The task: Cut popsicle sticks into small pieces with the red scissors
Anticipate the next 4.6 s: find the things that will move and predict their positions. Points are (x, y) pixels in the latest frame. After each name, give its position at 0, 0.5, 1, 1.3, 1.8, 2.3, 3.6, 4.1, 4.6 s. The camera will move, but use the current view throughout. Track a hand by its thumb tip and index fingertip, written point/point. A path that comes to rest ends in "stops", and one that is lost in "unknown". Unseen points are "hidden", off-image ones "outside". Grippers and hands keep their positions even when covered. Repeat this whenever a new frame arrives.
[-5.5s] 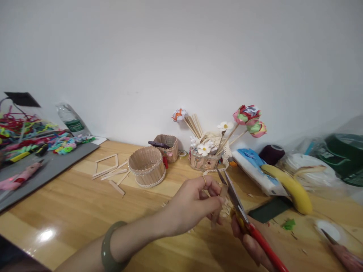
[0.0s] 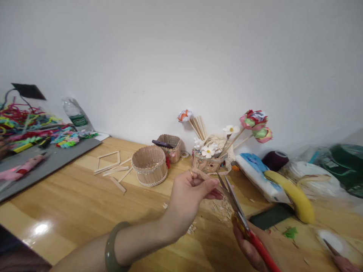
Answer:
red and yellow handled scissors: (244, 225) (251, 220) (259, 214) (285, 227) (266, 226) (248, 225) stops
wooden popsicle stick: (209, 181) (210, 181) (211, 179) (232, 212) (235, 213) (224, 196) stops
left hand: (222, 179)/(214, 185) (220, 176)/(214, 183) (218, 177)/(210, 183) (236, 207)/(223, 209) (248, 224)/(240, 219) (228, 199)/(230, 196) (228, 197)/(230, 199) (228, 198)/(229, 205) (226, 196)/(226, 205)

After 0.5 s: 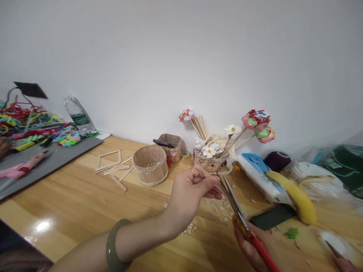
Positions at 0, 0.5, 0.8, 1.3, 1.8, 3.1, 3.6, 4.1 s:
red and yellow handled scissors: (253, 220) (261, 215) (287, 228) (267, 227) (250, 226) stops
wooden popsicle stick: (211, 181) (212, 179) (233, 212) (237, 213) (225, 196) stops
left hand: (222, 176)/(215, 183) (219, 177)/(211, 183) (238, 208)/(225, 209) (250, 224)/(242, 219) (229, 199)/(231, 196) (229, 197)/(231, 199) (230, 198)/(230, 205) (228, 196)/(227, 206)

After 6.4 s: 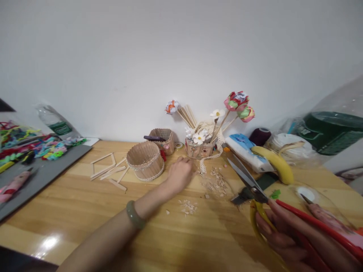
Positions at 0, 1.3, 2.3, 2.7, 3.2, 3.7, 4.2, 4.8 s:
red and yellow handled scissors: (260, 198) (240, 178) (242, 181) (243, 183) (244, 183) (236, 180) (230, 185) (224, 191)
wooden popsicle stick: hidden (214, 185) (218, 191) (216, 193) (217, 203) (202, 178) (199, 170) (202, 161)
left hand: (194, 172)/(197, 169) (215, 187)/(216, 182) (219, 194)/(219, 187) (219, 196)/(219, 189) (213, 208)/(214, 197) (203, 178)/(203, 176) (202, 165)/(200, 165) (203, 162)/(200, 162)
right hand: (270, 200)/(270, 236) (213, 185)/(220, 189) unknown

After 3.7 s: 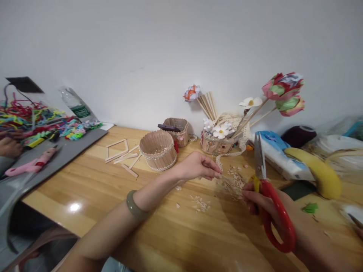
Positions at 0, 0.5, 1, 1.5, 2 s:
red and yellow handled scissors: (264, 185) (259, 191) (249, 196) stops
wooden popsicle stick: (222, 177) (221, 168) (227, 159) stops
left hand: (222, 177)/(223, 175) (225, 164)/(222, 163) (228, 160)/(224, 159) (229, 160)/(226, 159) (228, 160)/(227, 161)
right hand: (239, 188)/(243, 193) (237, 194)/(244, 207) (232, 199)/(237, 212) (231, 201)/(244, 215) (243, 197)/(250, 221)

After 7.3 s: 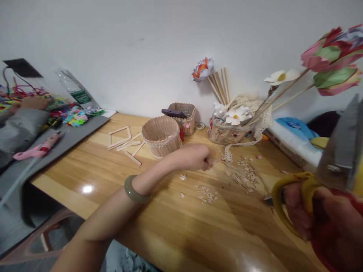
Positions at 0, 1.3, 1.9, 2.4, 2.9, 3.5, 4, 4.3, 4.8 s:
red and yellow handled scissors: (335, 189) hidden (328, 190) (316, 186) (335, 190) (334, 191) (341, 193) (341, 192) (303, 192)
wooden popsicle stick: hidden hidden (264, 183) (263, 182) (263, 186) (266, 185) (268, 186) (268, 186) (257, 162)
left hand: (205, 168)/(208, 172) (244, 186)/(246, 189) (262, 180)/(267, 181) (262, 185)/(262, 183) (268, 185)/(264, 186) (264, 185)/(265, 186) (268, 187)/(267, 187) (267, 186)/(267, 187) (263, 164)/(258, 164)

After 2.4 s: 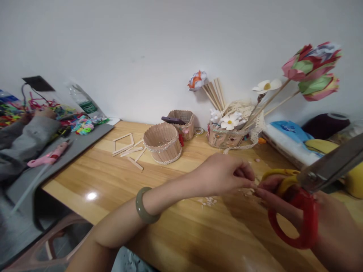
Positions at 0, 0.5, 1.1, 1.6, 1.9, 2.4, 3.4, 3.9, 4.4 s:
red and yellow handled scissors: (304, 186) (319, 188) (319, 189) (323, 191) (323, 190) (290, 191) (273, 196) stops
wooden popsicle stick: (256, 184) (256, 187) (258, 186) (260, 187) (259, 186) (247, 164) (244, 152) stops
left hand: (254, 186)/(255, 184) (259, 185)/(256, 186) (255, 186)/(257, 187) (259, 188)/(259, 187) (258, 187)/(258, 187) (252, 165)/(247, 165) (246, 157)/(242, 157) stops
right hand: (255, 194)/(259, 192) (261, 183)/(267, 188) (259, 185)/(268, 189) (260, 184)/(272, 188) (259, 188)/(271, 190) (265, 193)/(261, 199) (254, 200)/(267, 214) (247, 200)/(267, 216) (246, 197)/(274, 220)

